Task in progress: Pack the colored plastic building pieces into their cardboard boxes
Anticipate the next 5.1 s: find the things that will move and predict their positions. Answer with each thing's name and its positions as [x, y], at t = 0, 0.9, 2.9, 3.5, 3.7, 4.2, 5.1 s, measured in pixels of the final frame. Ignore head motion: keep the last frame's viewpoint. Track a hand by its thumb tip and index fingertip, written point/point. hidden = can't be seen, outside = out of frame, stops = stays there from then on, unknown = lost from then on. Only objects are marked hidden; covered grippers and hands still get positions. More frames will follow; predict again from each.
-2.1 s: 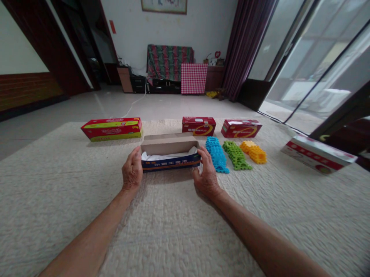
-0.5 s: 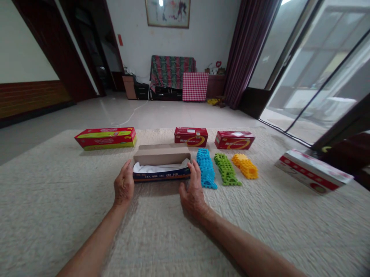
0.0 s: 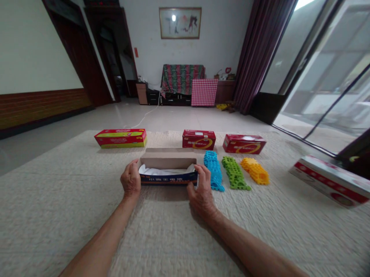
dark blue cardboard box with white lining: [169, 170] [162, 169] [170, 164] [177, 163] stops
left hand: [134, 163]/[139, 160] [141, 154]/[143, 154] [144, 161]/[143, 154] [164, 165]/[167, 158] [174, 171]/[179, 167] [173, 178]/[178, 180] [176, 198]/[185, 196]
right hand: [194, 182]/[194, 166] [191, 164]/[189, 158] [197, 163]/[195, 158] [230, 165]/[225, 163] [223, 180]/[217, 176] [216, 183]/[213, 176] [217, 184]/[214, 178]

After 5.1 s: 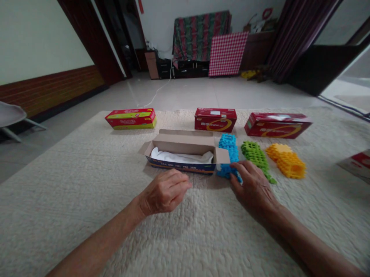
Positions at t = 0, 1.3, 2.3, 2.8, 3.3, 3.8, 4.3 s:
blue star-shaped plastic pieces: [229, 173] [233, 180] [229, 179] [227, 183] stops
left hand: [183, 188]/[194, 187] [194, 203]/[201, 206] [153, 147]/[159, 141] [155, 148]/[158, 140] stops
right hand: [233, 174]/[229, 167] [237, 178]/[234, 172] [236, 178]/[230, 174] [228, 187]/[224, 179] [230, 189]/[223, 181] stops

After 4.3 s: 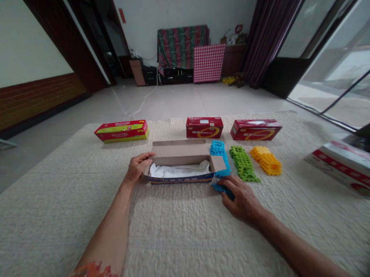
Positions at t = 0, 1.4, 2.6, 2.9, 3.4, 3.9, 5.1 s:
blue star-shaped plastic pieces: [222, 188] [227, 197] stops
solid blue square piece: hidden [224, 171] [169, 165] [189, 166] [189, 172] stops
right hand: [225, 193]/[218, 185] [222, 176]/[222, 163] [170, 172]/[168, 162] [191, 172]/[190, 164] [197, 166]/[194, 168] [221, 152]/[218, 153] [214, 147]/[215, 146]

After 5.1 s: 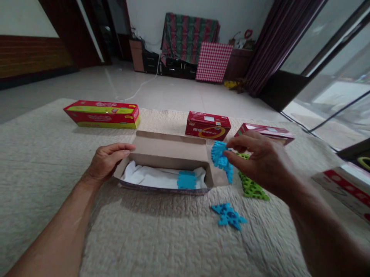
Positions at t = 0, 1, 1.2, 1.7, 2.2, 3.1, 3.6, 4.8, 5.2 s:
blue square piece with round hole: [220, 158] [188, 180] stops
blue square piece with four-pane window: hidden hidden hidden [228, 171] [228, 171] [224, 152] [164, 178] [168, 178] [167, 177]
right hand: [227, 152]/[226, 150] [233, 159]/[233, 162] [234, 167]/[231, 165] [230, 172]/[225, 167] [229, 172]/[225, 167] [234, 155]/[228, 152] [169, 168]/[164, 174] [176, 170]/[176, 176] [194, 158]/[187, 161]

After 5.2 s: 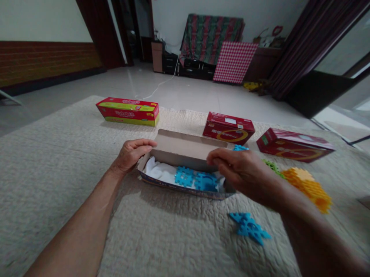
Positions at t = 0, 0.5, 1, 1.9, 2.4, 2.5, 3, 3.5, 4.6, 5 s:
blue square piece with arched hole: hidden [251, 177] [253, 179] [160, 170] [163, 172] [163, 172] [165, 172] [164, 172] [163, 173] [159, 171]
right hand: [216, 160]/[208, 163] [252, 176]/[248, 172] [254, 175]/[252, 174] [168, 162]/[171, 165] [176, 157]/[178, 162] [191, 149]/[192, 155] [176, 174]/[169, 177] [173, 173]/[166, 173] [172, 174]/[166, 176] [169, 173]/[164, 181]

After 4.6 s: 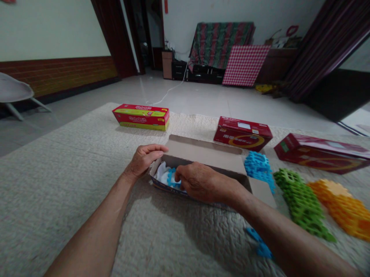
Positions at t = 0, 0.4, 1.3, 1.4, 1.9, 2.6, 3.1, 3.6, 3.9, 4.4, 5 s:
dark blue cardboard box with white lining: [199, 174] [199, 174] [192, 175] [192, 175] [190, 174] [193, 175] [199, 176] [198, 175] [199, 174] [198, 177] [193, 175]
solid blue square piece: hidden hidden hidden hidden [266, 191] [259, 210] [283, 171] [175, 172] [173, 176] [175, 179] [175, 179]
right hand: [185, 181]/[178, 183] [181, 180]/[176, 188] [271, 190]/[263, 178] [271, 192]/[265, 180] [277, 194]/[272, 189] [272, 221]/[263, 208] [288, 186]/[288, 174] [178, 180]/[175, 173] [178, 178]/[174, 168] [202, 169]/[196, 175] [274, 189]/[265, 174]

